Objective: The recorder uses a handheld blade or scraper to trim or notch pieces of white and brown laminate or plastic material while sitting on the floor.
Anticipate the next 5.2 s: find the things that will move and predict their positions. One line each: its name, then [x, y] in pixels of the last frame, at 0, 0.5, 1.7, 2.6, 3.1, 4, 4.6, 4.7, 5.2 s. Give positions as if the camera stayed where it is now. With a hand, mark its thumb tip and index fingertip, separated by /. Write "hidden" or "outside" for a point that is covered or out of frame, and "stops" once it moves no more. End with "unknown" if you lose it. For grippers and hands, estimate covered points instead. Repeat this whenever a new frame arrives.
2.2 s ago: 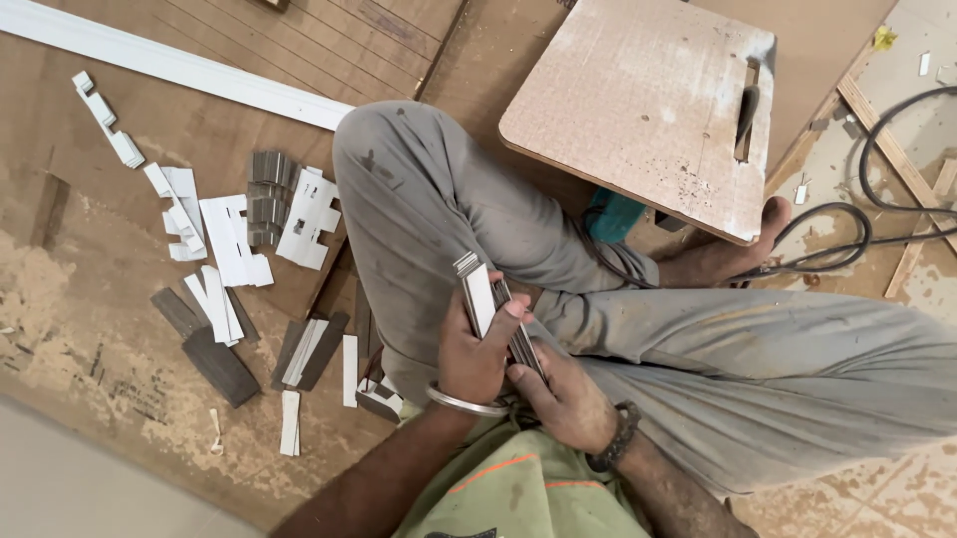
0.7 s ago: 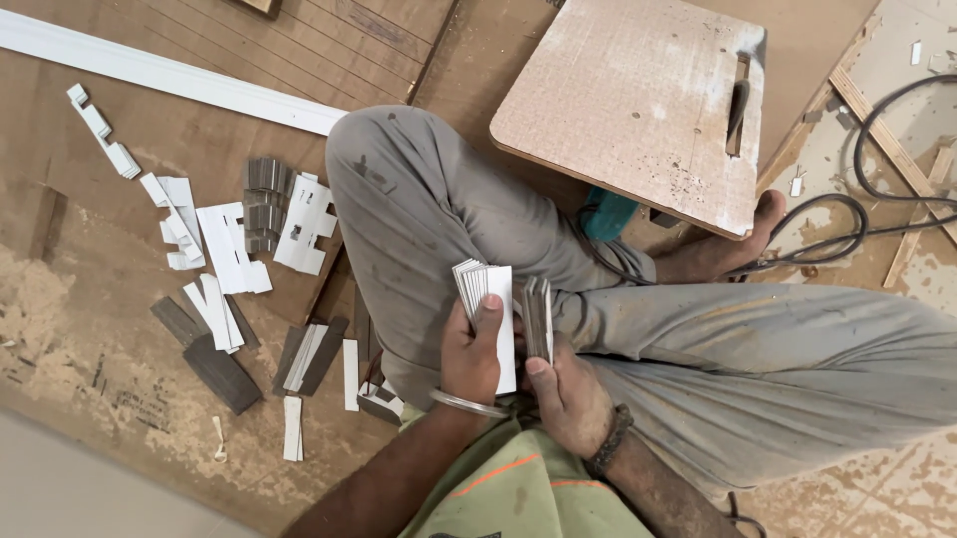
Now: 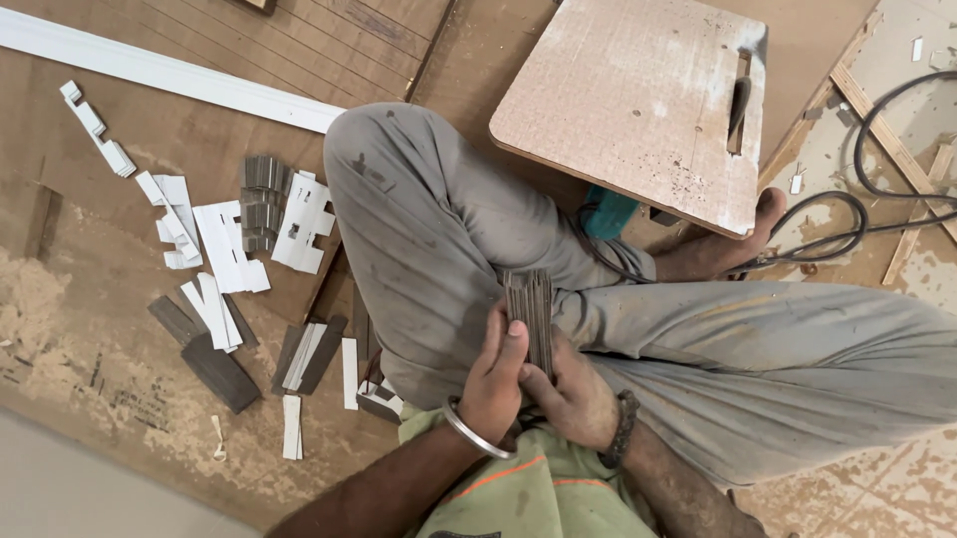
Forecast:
stack of white and brown laminate strips: [529, 321] [527, 352] [524, 368] [544, 336] [555, 335] [537, 347] [527, 341] [523, 338] [523, 325]
left hand: [516, 324]/[528, 299] [551, 325]/[533, 293] [528, 317]/[524, 312] [512, 256]/[511, 256] [538, 261]/[519, 242] [540, 282]/[538, 269] [505, 254]/[527, 284] [511, 254]/[529, 283] [505, 231]/[519, 265]
right hand: [526, 371]/[528, 322] [525, 398]/[514, 369] [514, 418]/[509, 401] [650, 365]/[578, 334] [646, 354]/[594, 347] [562, 373]/[528, 395] [531, 376]/[520, 394] [533, 375]/[523, 396] [527, 375]/[522, 355]

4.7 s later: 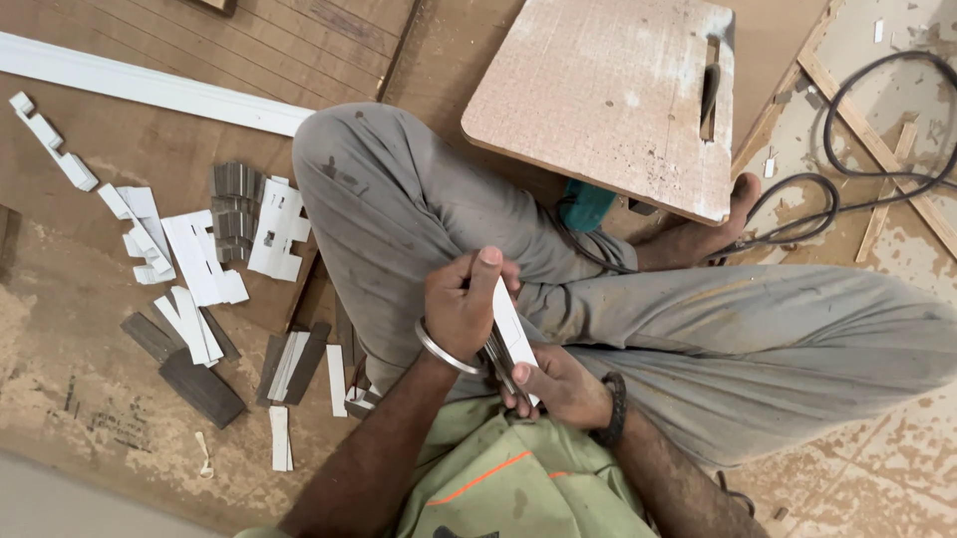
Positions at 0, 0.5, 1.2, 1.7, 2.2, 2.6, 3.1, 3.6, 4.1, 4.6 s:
stack of white and brown laminate strips: [507, 332] [507, 318] [512, 314] [525, 311] [513, 308] [500, 326] [480, 347] [498, 409] [757, 125] [683, 43]
left hand: [491, 248]/[511, 276] [485, 225]/[501, 258] [508, 220]/[513, 254] [481, 220]/[501, 249] [458, 233]/[479, 259] [469, 252]/[479, 278] [453, 318]/[455, 324] [477, 437]/[483, 386] [638, 127]/[724, 69] [663, 50]/[670, 14]
right hand: [519, 368]/[510, 388] [513, 369]/[507, 348] [530, 343]/[520, 354] [605, 331]/[564, 303] [578, 298]/[548, 298] [494, 384]/[493, 349] [502, 372]/[507, 341] [535, 412]/[532, 396] [829, 152]/[813, 102] [715, 63]/[715, 31]

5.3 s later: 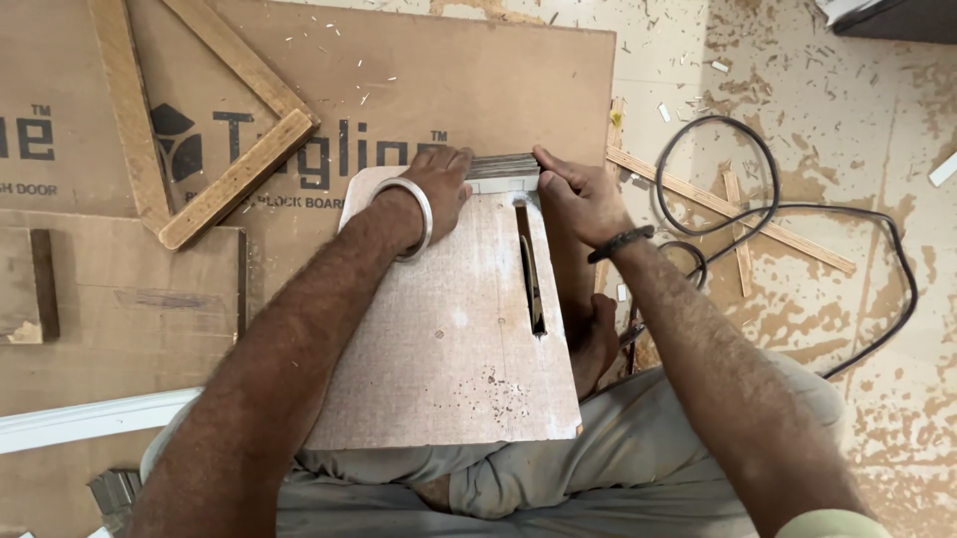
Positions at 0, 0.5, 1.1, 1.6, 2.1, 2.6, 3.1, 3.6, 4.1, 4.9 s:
right hand: [545, 176]/[538, 150] [552, 173]/[547, 154] [546, 176]/[550, 153] [550, 170]/[546, 150] [545, 173]/[550, 148] [538, 198]/[552, 150] [543, 185]/[541, 154] stops

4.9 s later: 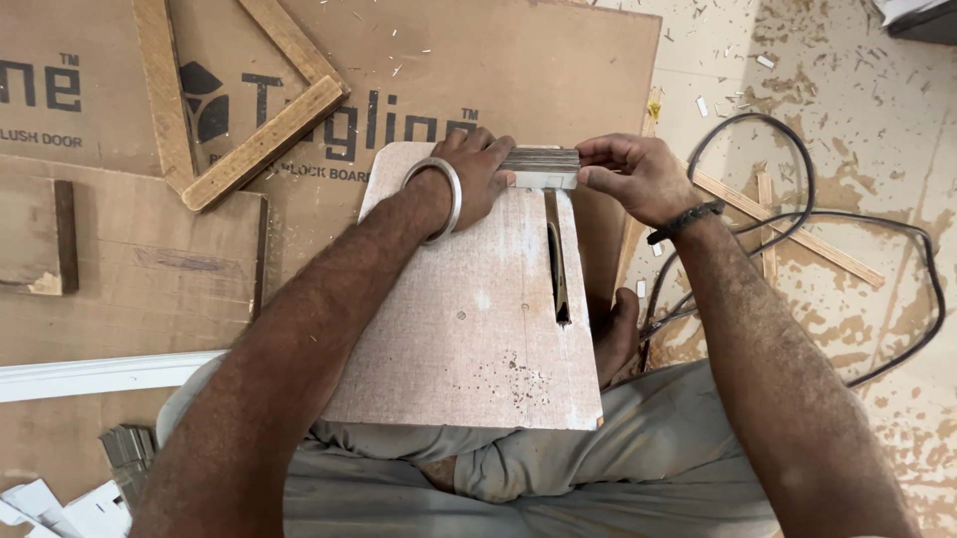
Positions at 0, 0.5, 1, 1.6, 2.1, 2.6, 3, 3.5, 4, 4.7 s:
stack of white and brown laminate strips: [535, 167] [533, 172] [533, 174] [562, 151] [612, 70] [592, 53] [590, 57] [590, 58] [593, 62] [592, 66]
left hand: [511, 176]/[507, 140] [508, 181]/[504, 146] [510, 183]/[504, 149] [532, 157]/[509, 151] [589, 90]/[598, 66] [625, 80]/[611, 18] [628, 66]/outside [621, 78]/[589, 13] [628, 77]/[607, 55] [636, 78]/[606, 96]
right hand: [583, 176]/[579, 156] [581, 182]/[579, 162] [580, 185]/[574, 162] [610, 139]/[596, 131] [609, 79]/[622, 57] [565, 86]/[587, 24] [563, 89]/[586, 47] [561, 94]/[583, 46] [564, 116]/[579, 86] [568, 118]/[584, 93]

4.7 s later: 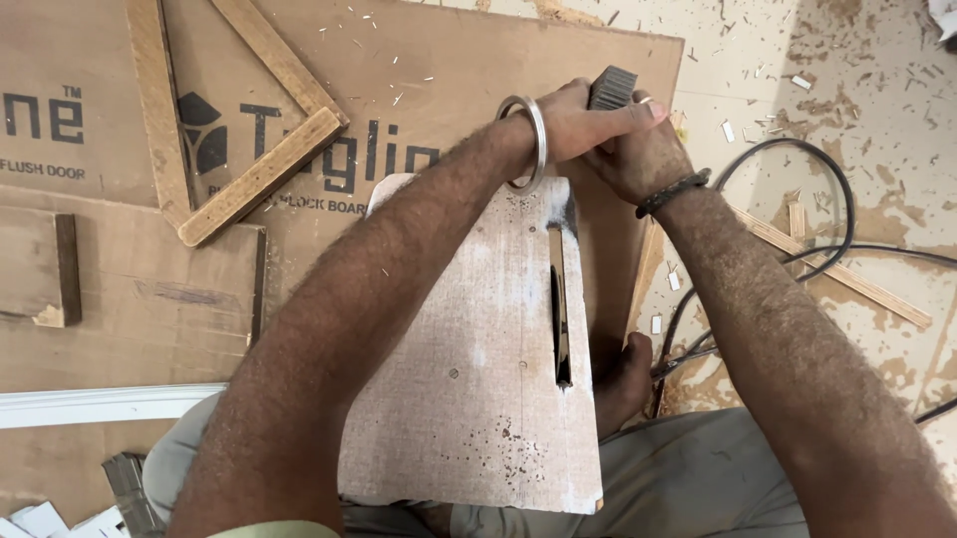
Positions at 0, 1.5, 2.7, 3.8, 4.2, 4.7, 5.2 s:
stack of white and brown laminate strips: [610, 97] [610, 124] outside outside outside outside outside
left hand: [658, 118]/[625, 127] [620, 163]/[600, 75] outside outside outside outside outside/[607, 503]
right hand: [584, 147]/[602, 121] [602, 158]/[608, 141] outside outside outside outside outside

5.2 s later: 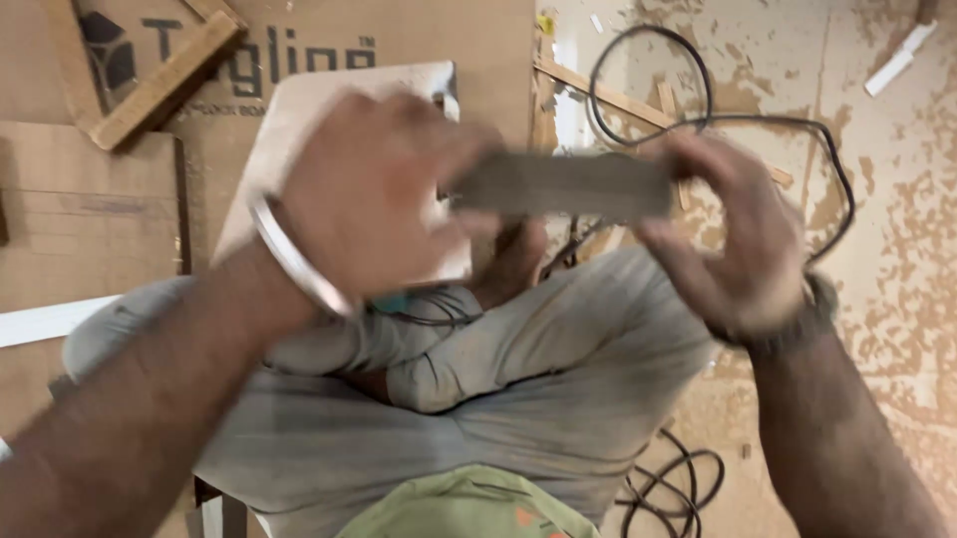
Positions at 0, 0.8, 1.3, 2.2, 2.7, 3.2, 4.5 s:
stack of white and brown laminate strips: [562, 185] [426, 88] [425, 79] [426, 81] stops
left hand: [484, 231]/[482, 147] [395, 107]/[394, 65] [385, 101]/[388, 58] [394, 93]/[394, 59] [392, 95]/[393, 63] stops
right hand: [634, 219]/[674, 142] [470, 89]/[469, 62] [468, 81]/[468, 68] [478, 84]/[475, 63] [481, 88]/[478, 68] stops

